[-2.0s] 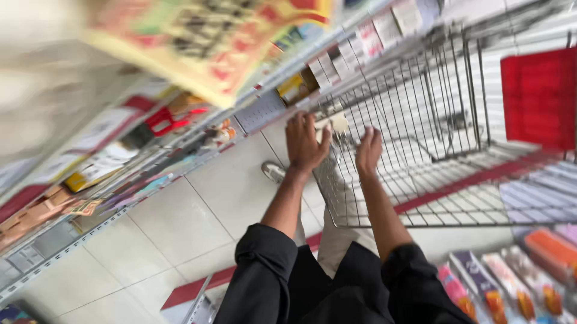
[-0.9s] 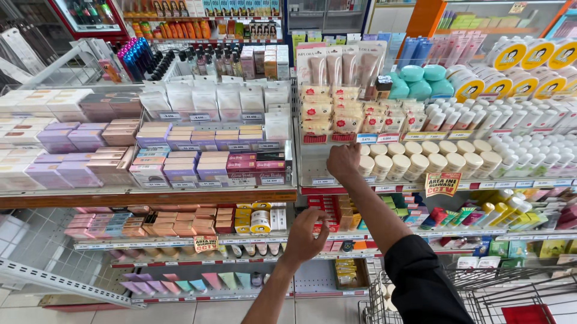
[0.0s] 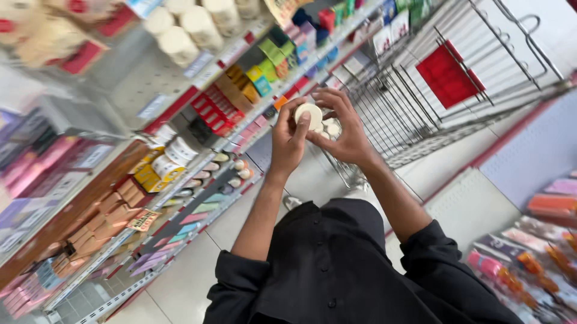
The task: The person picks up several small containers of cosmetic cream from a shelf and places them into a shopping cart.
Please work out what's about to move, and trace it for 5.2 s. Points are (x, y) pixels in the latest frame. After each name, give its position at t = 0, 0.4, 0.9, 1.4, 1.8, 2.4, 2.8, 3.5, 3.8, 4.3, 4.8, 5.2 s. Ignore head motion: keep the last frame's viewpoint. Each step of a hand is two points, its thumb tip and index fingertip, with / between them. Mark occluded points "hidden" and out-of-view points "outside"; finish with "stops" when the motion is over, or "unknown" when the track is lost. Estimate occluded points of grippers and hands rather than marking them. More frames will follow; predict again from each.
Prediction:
small cream-colored jar: (308, 116) (371, 137) (335, 135) (331, 135) stops
small cream-colored jar: (177, 45) (177, 45) (177, 45) (177, 45) (177, 45) (177, 45) (177, 45) (171, 58) (185, 87) (366, 126) (341, 145) (331, 139)
left hand: (305, 112)/(304, 98) (340, 115)/(330, 104) (329, 124)/(320, 109) (328, 123)/(319, 108) (327, 121)/(319, 107) (330, 124)/(316, 105) (285, 115)/(273, 104) (189, 56)/(170, 53) (208, 85)/(172, 80) (334, 128)/(320, 116) (332, 141)/(318, 127) (328, 139)/(319, 127)
right hand: (302, 134)/(313, 96) (373, 134)/(376, 130) (338, 133)/(337, 128) (332, 129)/(336, 129) (330, 126)/(335, 127) (354, 113)/(357, 108) (327, 115)/(321, 105) (227, 86)/(220, 78) (252, 62)/(243, 44) (367, 127)/(360, 126) (339, 155)/(338, 149) (329, 152)/(333, 148)

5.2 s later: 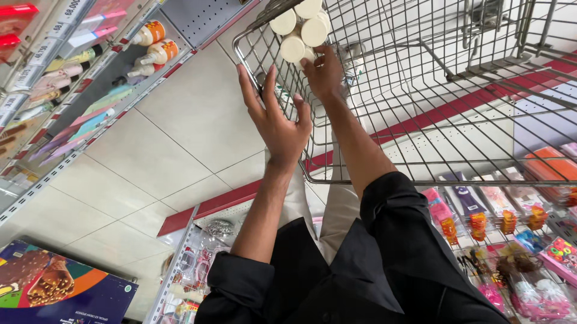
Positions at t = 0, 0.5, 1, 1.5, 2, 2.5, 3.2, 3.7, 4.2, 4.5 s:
small cream-colored jar: hidden hidden hidden hidden hidden (374, 97) (308, 55) (301, 55) stops
left hand: (291, 97)/(272, 69) (295, 99)/(270, 70) outside unknown
right hand: (304, 60)/(314, 52) (319, 62)/(330, 52) (196, 196)/(188, 173) unknown

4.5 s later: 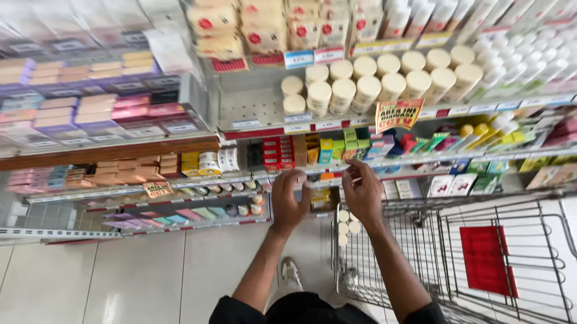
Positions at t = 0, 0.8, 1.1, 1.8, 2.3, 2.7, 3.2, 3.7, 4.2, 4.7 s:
small cream-colored jar: (294, 105) (293, 107) (288, 103) (281, 113) (398, 219) (360, 255) (353, 243) (353, 241) (351, 243) (344, 238)
left hand: (308, 183)/(306, 172) (308, 101)/(280, 84) (296, 96)/(276, 81) (298, 116)/(280, 92) (366, 214)/(359, 196) (342, 219)/(338, 214) stops
right hand: (346, 173)/(346, 163) (306, 124)/(307, 110) (309, 122)/(310, 107) (312, 107)/(319, 93) (414, 219)/(403, 210) (362, 252)/(366, 250) (355, 242)/(358, 240) (351, 241)/(357, 239) (350, 242)/(355, 241) (341, 235)/(349, 236)

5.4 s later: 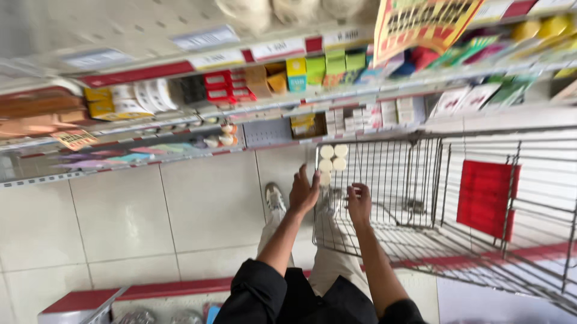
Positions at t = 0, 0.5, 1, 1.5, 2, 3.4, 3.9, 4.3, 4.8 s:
small cream-colored jar: hidden outside outside (254, 166) (357, 202) (336, 174) stops
small cream-colored jar: outside outside outside outside outside outside outside outside (260, 144)
left hand: (319, 171)/(307, 166) (159, 68)/(167, 45) outside (283, 181)/(238, 146) (394, 319)/(448, 322) (311, 167)/(310, 146) outside outside (295, 170)/(247, 144)
right hand: (350, 186)/(353, 185) (300, 127)/(302, 109) (194, 69)/(190, 38) (291, 162)/(292, 124) (357, 202)/(362, 198) (348, 187)/(350, 182) (287, 62)/(286, 34) (288, 22)/outside (287, 92)/(262, 70)

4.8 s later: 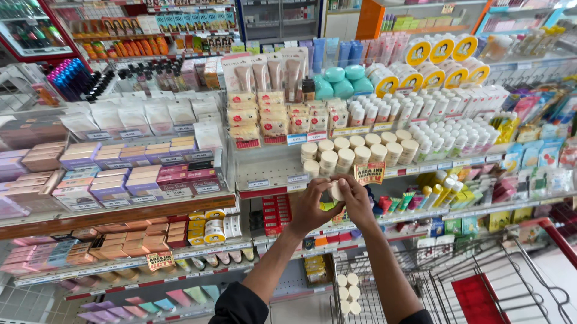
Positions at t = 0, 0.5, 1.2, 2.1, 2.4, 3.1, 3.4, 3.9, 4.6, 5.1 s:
small cream-colored jar: (336, 190) (394, 277) (361, 312) (360, 308) stops
small cream-colored jar: (309, 149) (309, 149) (309, 149) (309, 149) (309, 149) (309, 149) (315, 151) (315, 152) (367, 229) (392, 310)
left hand: (346, 202)/(334, 188) (361, 259)/(360, 249) (351, 281)/(352, 273) (351, 281)/(353, 274) (351, 283)/(352, 276) (364, 246)/(363, 234) (319, 161)/(318, 152) (319, 159)/(316, 151) (361, 237)/(356, 218) (353, 269)/(342, 252)
right hand: (341, 179)/(332, 177) (397, 277)/(397, 274) (362, 313)/(363, 310) (357, 307)/(359, 307) (361, 306)/(362, 307) (368, 274)/(368, 273) (344, 211)/(343, 207) (333, 187)/(330, 183) (374, 225)/(366, 218) (399, 306)/(394, 306)

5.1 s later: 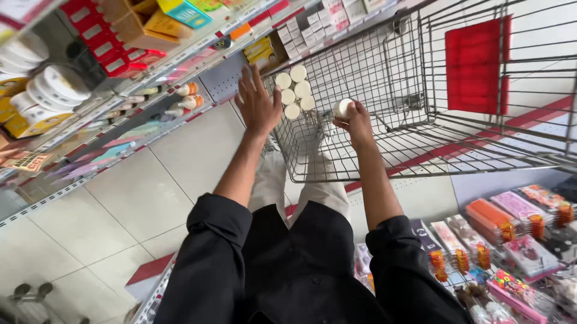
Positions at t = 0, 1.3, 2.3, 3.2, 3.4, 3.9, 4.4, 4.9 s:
small cream-colored jar: (344, 109) (307, 105) stops
small cream-colored jar: hidden hidden outside outside outside (315, 113) (315, 130) (303, 120)
left hand: (277, 88)/(254, 64) (278, 101)/(259, 74) outside outside unknown
right hand: (354, 103)/(349, 101) (326, 93)/(329, 93) outside outside unknown

